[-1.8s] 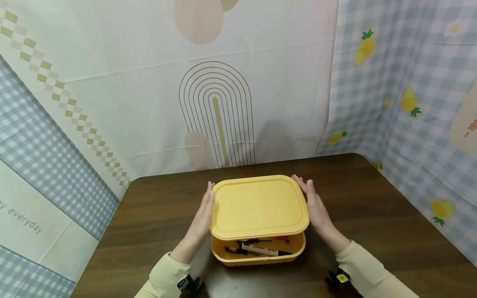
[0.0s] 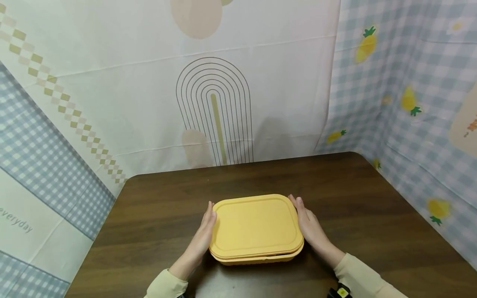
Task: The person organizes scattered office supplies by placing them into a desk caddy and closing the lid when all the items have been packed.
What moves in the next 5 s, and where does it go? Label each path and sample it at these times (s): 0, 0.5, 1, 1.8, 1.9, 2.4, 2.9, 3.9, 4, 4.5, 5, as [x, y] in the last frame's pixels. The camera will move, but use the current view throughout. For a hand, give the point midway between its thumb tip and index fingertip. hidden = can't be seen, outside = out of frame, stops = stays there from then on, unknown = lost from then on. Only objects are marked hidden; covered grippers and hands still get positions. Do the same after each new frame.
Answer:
yellow plastic lid: [256, 225] [256, 227] [256, 227] [257, 207] stops
yellow plastic caddy with office supplies: [256, 239] [256, 239] [255, 239] [257, 219] stops
right hand: [295, 196] [292, 201] [297, 204] [296, 187] [296, 184] [295, 183] [292, 192] [291, 195] stops

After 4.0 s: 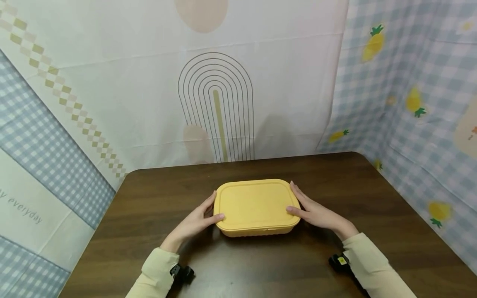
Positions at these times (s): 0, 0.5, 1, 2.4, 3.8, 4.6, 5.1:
left hand: [221, 203] [222, 201] [222, 203] [237, 204] [222, 204] [222, 196] [231, 204]

